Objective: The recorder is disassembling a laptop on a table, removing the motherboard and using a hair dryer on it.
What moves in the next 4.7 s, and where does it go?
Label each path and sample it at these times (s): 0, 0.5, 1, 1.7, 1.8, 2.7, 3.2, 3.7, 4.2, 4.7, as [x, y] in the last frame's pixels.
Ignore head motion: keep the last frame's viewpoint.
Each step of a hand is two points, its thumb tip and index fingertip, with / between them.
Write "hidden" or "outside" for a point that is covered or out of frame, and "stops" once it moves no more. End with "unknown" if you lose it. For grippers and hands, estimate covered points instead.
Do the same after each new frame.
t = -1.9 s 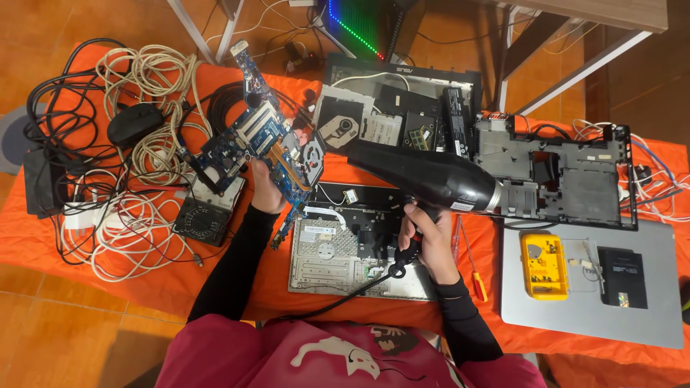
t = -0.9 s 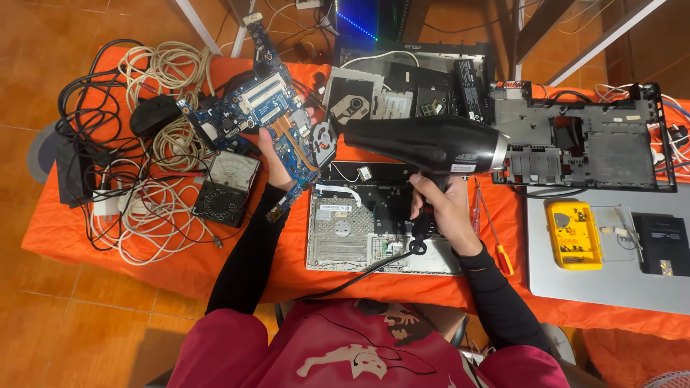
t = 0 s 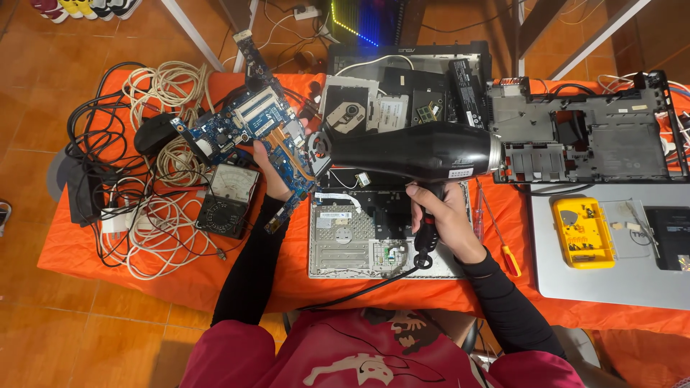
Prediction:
black hair dryer: [426, 153] [435, 149] [431, 148] [424, 151] [424, 152] [422, 156] [419, 159] [413, 161] [409, 166] [410, 169]
left hand: [251, 142]/[289, 117] [255, 144]/[290, 119] [254, 143]/[288, 117] [257, 144]/[287, 119] [256, 144]/[287, 119] [257, 141]/[291, 119] [264, 146]/[287, 117] [262, 144]/[275, 115] [248, 136]/[263, 106] [245, 135]/[261, 105]
right hand: [412, 189]/[410, 196] [420, 185]/[418, 190] [418, 183]/[415, 188] [410, 189]/[409, 196] [410, 189]/[408, 196] [409, 191]/[407, 197] [407, 193]/[405, 199] [402, 198]/[402, 203] [400, 204]/[396, 205] [402, 208]/[400, 208]

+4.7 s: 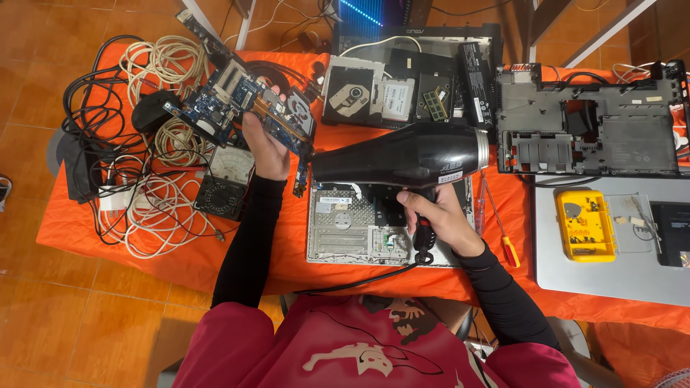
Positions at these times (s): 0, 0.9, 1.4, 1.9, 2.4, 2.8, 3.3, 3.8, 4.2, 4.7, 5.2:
blue laptop motherboard: [248, 100] [248, 102] [255, 106] [257, 108] [261, 110] [258, 110] stops
black hair dryer: [414, 156] [417, 145] [418, 145] [419, 145] [418, 148] [422, 143] stops
left hand: [244, 116]/[261, 86] [247, 117]/[262, 87] [254, 121]/[271, 95] [258, 123]/[278, 101] [263, 125]/[278, 98] [256, 125]/[275, 95] [245, 123]/[282, 98] stops
right hand: [403, 196]/[402, 196] [405, 183]/[404, 191] [406, 182]/[404, 189] [406, 182]/[406, 189] [406, 184]/[405, 192] [408, 180]/[407, 187] stops

